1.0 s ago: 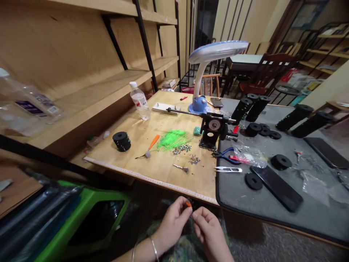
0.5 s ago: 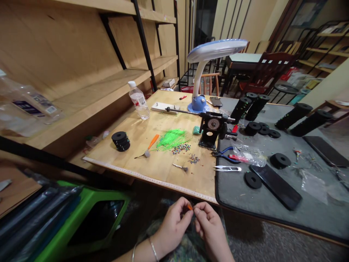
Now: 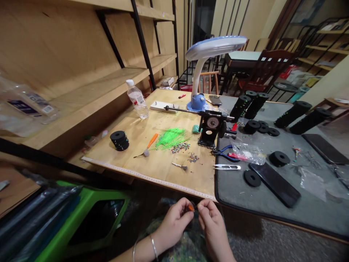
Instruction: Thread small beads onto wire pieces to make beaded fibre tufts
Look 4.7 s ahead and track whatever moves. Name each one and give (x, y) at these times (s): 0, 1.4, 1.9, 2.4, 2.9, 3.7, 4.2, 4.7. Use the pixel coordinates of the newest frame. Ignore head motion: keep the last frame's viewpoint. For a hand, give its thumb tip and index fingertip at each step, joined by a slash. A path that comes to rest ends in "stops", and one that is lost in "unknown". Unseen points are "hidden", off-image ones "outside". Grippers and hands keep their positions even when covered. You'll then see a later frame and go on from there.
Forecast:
small orange wire tool with grey tuft: (190, 207) (179, 196) (185, 203) (168, 177) (166, 170) (163, 158) stops
white-stemmed wire tool with grey tuft: (183, 167) (183, 167) (183, 167) (183, 167) (184, 167) (185, 185) (187, 210) (189, 211)
left hand: (194, 212)/(193, 213) (188, 201)/(188, 203) (197, 202)/(195, 209) (174, 176)/(175, 172) (176, 168)/(183, 161) (188, 185)/(188, 187) (198, 211)/(191, 214) (199, 212)/(191, 215)
right hand: (199, 203)/(200, 210) (202, 210)/(206, 218) (197, 211)/(195, 204) (197, 197)/(199, 206) (201, 195)/(200, 202) (206, 197)/(202, 203) (198, 204)/(196, 211) (197, 204)/(195, 211)

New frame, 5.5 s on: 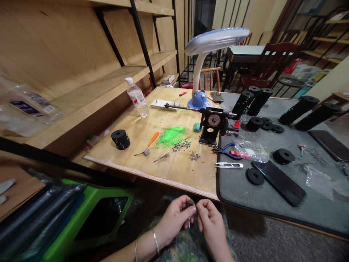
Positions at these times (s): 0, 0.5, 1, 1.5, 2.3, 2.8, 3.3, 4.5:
white-stemmed wire tool with grey tuft: (190, 205) (188, 202) (188, 203) (190, 204) (192, 208) (191, 208) (187, 207) (184, 199)
left hand: (199, 205)/(193, 209) (198, 202)/(193, 206) (195, 203)/(192, 207) (192, 205)/(193, 209) (195, 211)/(195, 217) (194, 212)/(195, 216) (196, 209)/(196, 212) (197, 202)/(195, 208)
right hand: (198, 202)/(197, 210) (200, 202)/(198, 210) (197, 204)/(197, 213) (197, 203)/(197, 213) (200, 202)/(199, 209) (201, 201)/(201, 209) (199, 204)/(197, 208) (194, 210)/(195, 213)

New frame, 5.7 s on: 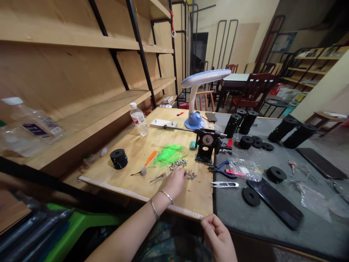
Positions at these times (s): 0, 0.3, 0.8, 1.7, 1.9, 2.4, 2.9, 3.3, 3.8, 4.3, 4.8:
white-stemmed wire tool with grey tuft: (182, 181) (182, 174) (178, 230) (180, 230) (179, 229) (179, 229) (179, 229) (178, 227) (175, 216) (170, 208) (170, 201)
left hand: (185, 176)/(187, 177) (182, 177)/(185, 179) (188, 230)/(185, 237) (188, 231)/(187, 236) (188, 231)/(187, 237) (188, 232)/(187, 238) (187, 232)/(187, 238) (189, 234)/(188, 234) (186, 213)/(183, 223) (182, 207)/(176, 213) (181, 199)/(176, 207)
right hand: (204, 219)/(204, 229) (202, 219)/(201, 229) (187, 238)/(192, 254) (185, 242)/(191, 254) (184, 242)/(191, 253) (184, 242)/(192, 253) (187, 234)/(187, 244) (188, 234)/(188, 245) (190, 232)/(188, 240) (210, 217)/(209, 225) (220, 210)/(217, 211)

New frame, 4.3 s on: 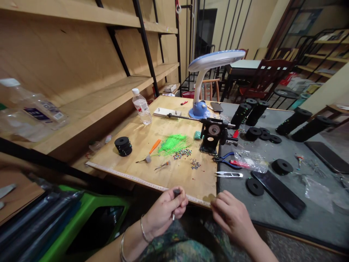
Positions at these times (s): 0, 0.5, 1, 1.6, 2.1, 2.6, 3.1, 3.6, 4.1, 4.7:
white-stemmed wire tool with grey tuft: (176, 194) (176, 189) (185, 202) (183, 205) (186, 214) (188, 215) (189, 213) (190, 214) (187, 209) (187, 208)
left hand: (188, 194)/(182, 200) (187, 187)/(182, 195) (193, 203)/(193, 211) (188, 207)/(189, 213) (192, 219)/(188, 223) (195, 221)/(190, 224) (195, 217)/(189, 221) (196, 217)/(190, 223) (193, 210)/(187, 218) (194, 210)/(187, 217)
right hand: (214, 204)/(213, 211) (224, 198)/(221, 199) (191, 220)/(190, 198) (197, 209)/(197, 218) (194, 213)/(195, 223) (194, 213)/(194, 222) (197, 212)/(198, 221) (194, 214)/(194, 220) (194, 218)/(195, 226) (194, 220)/(195, 229)

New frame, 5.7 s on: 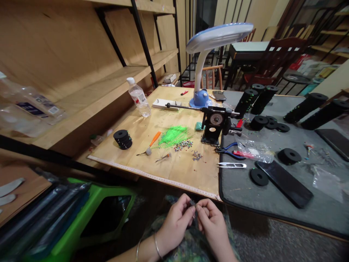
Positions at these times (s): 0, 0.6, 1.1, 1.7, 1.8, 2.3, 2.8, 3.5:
white-stemmed wire tool with grey tuft: (191, 204) (192, 204) (191, 208) (188, 206) (189, 203) (188, 204) (186, 201) (179, 188)
left hand: (196, 205)/(192, 211) (197, 207)/(196, 211) (199, 212)/(195, 212) (197, 215)/(193, 211) (196, 211)/(192, 210) (196, 209)/(193, 208) (196, 205)/(196, 207) (184, 189)/(183, 195)
right hand: (197, 203)/(197, 210) (200, 200)/(200, 206) (201, 200)/(202, 206) (200, 204)/(203, 209) (200, 203)/(203, 209) (199, 203)/(202, 209) (199, 201)/(199, 206) (199, 215)/(203, 222)

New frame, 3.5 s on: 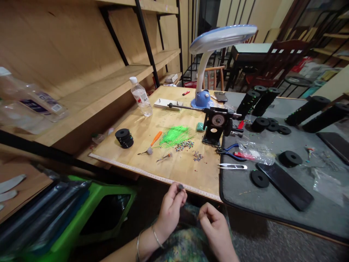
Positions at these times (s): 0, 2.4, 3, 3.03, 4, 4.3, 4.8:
small orange wire tool with grey tuft: (166, 156) (164, 162) (188, 208) stops
white-stemmed wire tool with grey tuft: (180, 188) (183, 163) stops
left hand: (185, 189)/(184, 195) (167, 165)/(171, 160) (198, 212)/(192, 216) (198, 212)/(193, 216) (196, 214)/(191, 215) (194, 215)/(189, 216) (191, 216)/(188, 218)
right hand: (199, 215)/(203, 222) (200, 204)/(199, 212) (200, 204)/(200, 211) (200, 204)/(200, 211) (197, 205)/(200, 214) (196, 207)/(199, 216) (193, 219)/(197, 231)

